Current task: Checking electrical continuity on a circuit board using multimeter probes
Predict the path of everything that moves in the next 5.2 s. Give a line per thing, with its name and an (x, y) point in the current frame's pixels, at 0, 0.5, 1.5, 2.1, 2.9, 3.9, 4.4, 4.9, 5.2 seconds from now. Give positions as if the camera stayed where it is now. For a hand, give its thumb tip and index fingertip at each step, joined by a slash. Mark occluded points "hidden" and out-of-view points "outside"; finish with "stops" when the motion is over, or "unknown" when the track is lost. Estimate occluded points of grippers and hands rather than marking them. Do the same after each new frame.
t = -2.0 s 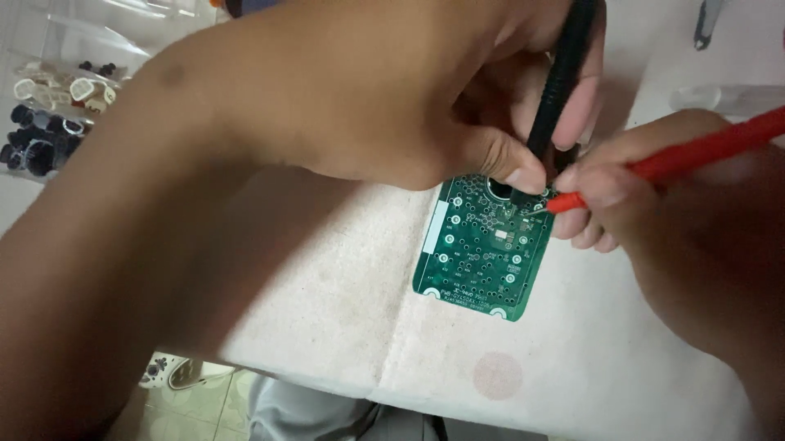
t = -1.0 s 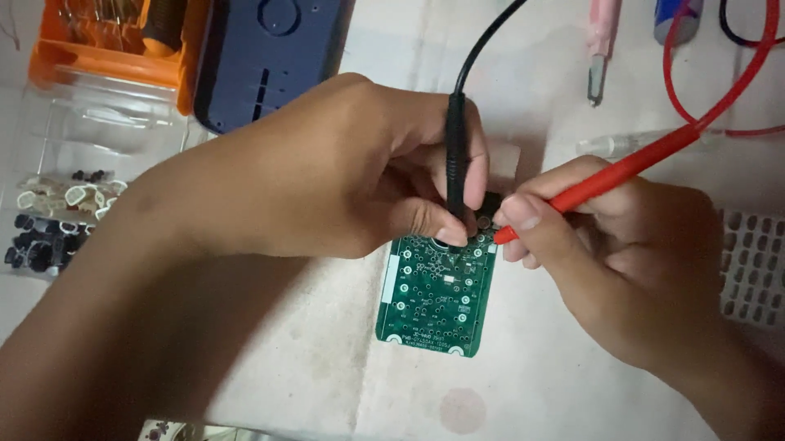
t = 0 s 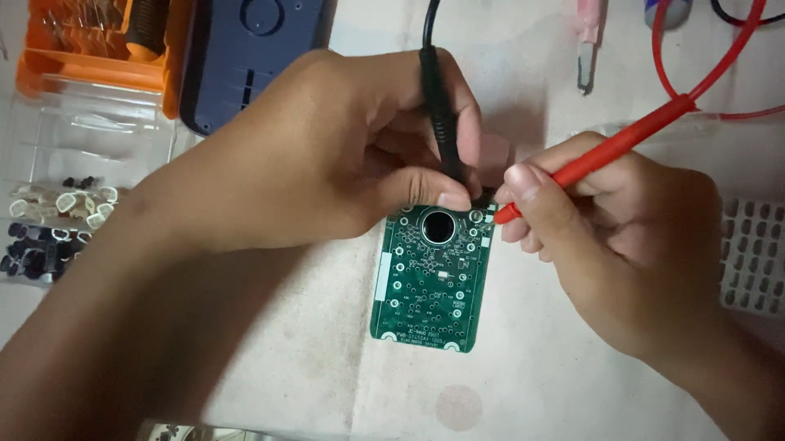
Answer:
black multimeter probe: (442, 125) (444, 129) (452, 119) (454, 121) (455, 129) (457, 136) (456, 129) (460, 128) (464, 125)
red multimeter probe: (595, 159) (598, 155) (608, 143) (609, 142) (604, 154) (598, 154) (597, 151) (599, 143) (593, 147)
left hand: (472, 209)/(467, 164) (471, 211)/(466, 162) (489, 202)/(478, 154) (487, 205)/(483, 158) (493, 206)/(478, 161) (491, 213)/(484, 173) (495, 209)/(489, 159) (499, 212)/(484, 165) (496, 203)/(498, 148)
right hand: (519, 168)/(508, 187) (524, 157)/(511, 188) (529, 143)/(512, 174) (530, 142)/(517, 169) (518, 160)/(515, 170) (505, 173)/(506, 182) (504, 174)/(505, 179) (504, 169)/(506, 165) (508, 175)/(502, 159)

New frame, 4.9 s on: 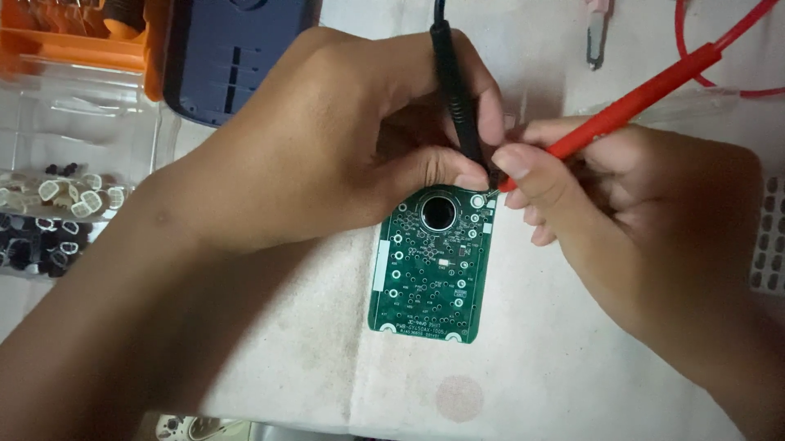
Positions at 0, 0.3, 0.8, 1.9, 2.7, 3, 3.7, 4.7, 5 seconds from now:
black multimeter probe: (459, 102) (462, 99) (496, 85) stops
left hand: (501, 194)/(485, 143) (498, 185)/(500, 123) (497, 162)/(536, 70) (504, 163)/(535, 72) (509, 169)/(523, 88) (508, 170)/(522, 89) (513, 175)/(524, 90) stops
right hand: (507, 149)/(509, 145) (511, 155)/(504, 139) (506, 157)/(514, 184) (510, 154)/(500, 142) (512, 156)/(507, 143) (510, 153)/(507, 144) (511, 156)/(499, 142) (511, 154)/(502, 155) (510, 154)/(504, 157)

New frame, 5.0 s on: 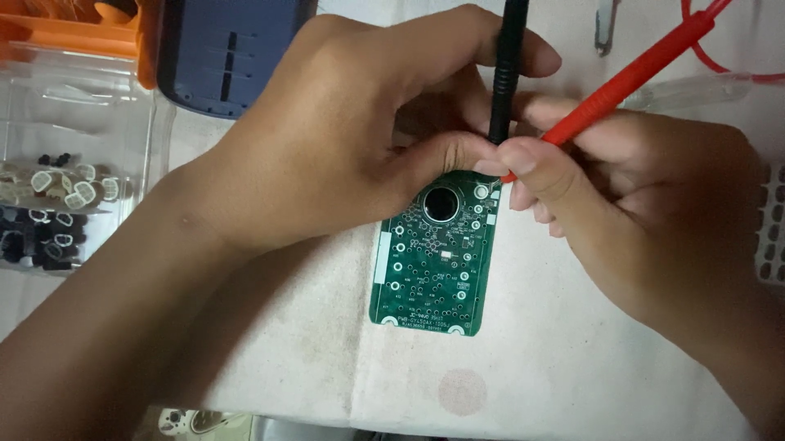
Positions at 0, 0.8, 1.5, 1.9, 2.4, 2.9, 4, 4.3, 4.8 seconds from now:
left hand: (519, 164)/(531, 73) (519, 164)/(532, 74) (519, 161)/(529, 78) (515, 161)/(524, 78) (513, 159)/(509, 90) (512, 158)/(519, 80) stops
right hand: (516, 142)/(510, 146) (522, 139)/(511, 143) (517, 138)/(510, 154) (521, 136)/(511, 161) (517, 140)/(508, 142) (514, 137)/(511, 163) (515, 143)/(513, 139) (513, 141)/(508, 162) (515, 141)/(509, 153)

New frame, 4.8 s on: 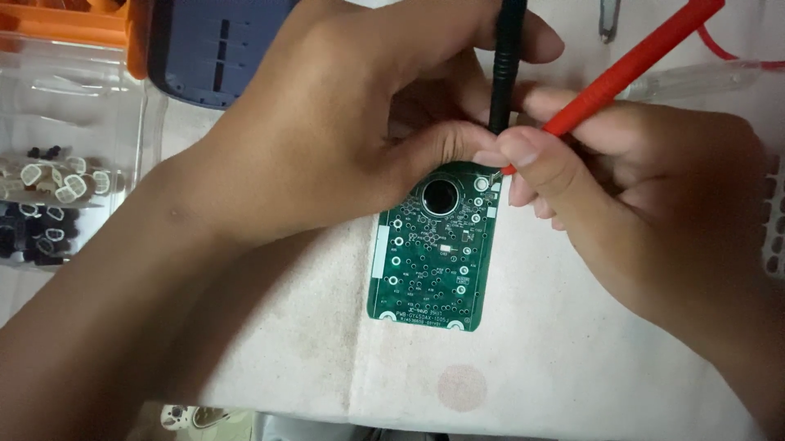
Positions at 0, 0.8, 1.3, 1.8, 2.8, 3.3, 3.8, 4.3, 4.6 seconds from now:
left hand: (515, 149)/(525, 66) (516, 144)/(525, 66) (519, 148)/(524, 68) (521, 150)/(535, 66) (523, 155)/(525, 76) (528, 152)/(526, 76) (539, 137)/(536, 61) (538, 156)/(529, 88) (532, 166)/(516, 100)
right hand: (516, 132)/(510, 145) (518, 129)/(507, 140) (518, 131)/(510, 136) (519, 128)/(509, 123) (522, 127)/(507, 138) (522, 128)/(509, 141) (527, 129)/(515, 186) (523, 128)/(511, 169) (525, 133)/(517, 175)

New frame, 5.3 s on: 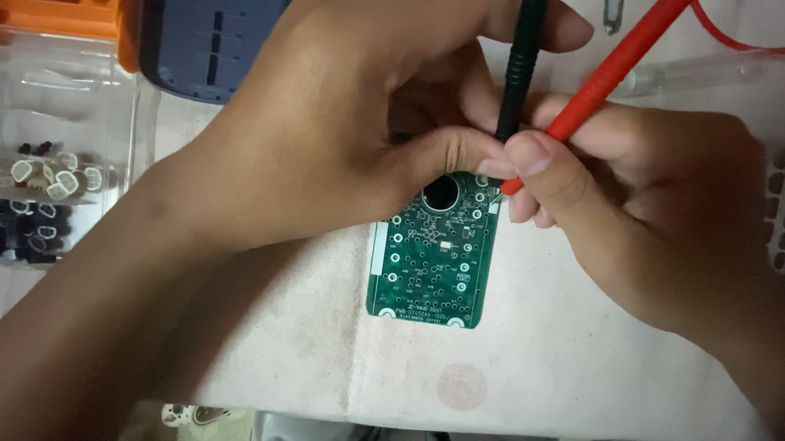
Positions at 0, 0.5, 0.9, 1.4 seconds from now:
red multimeter probe: (597, 88) (601, 89) (612, 81) (611, 84)
left hand: (538, 164)/(517, 103) (542, 166)/(515, 106) (533, 167)/(503, 108) (524, 168)/(491, 115)
right hand: (522, 138)/(512, 187) (533, 127)/(522, 148) (534, 128)/(529, 115) (535, 133)/(533, 127)

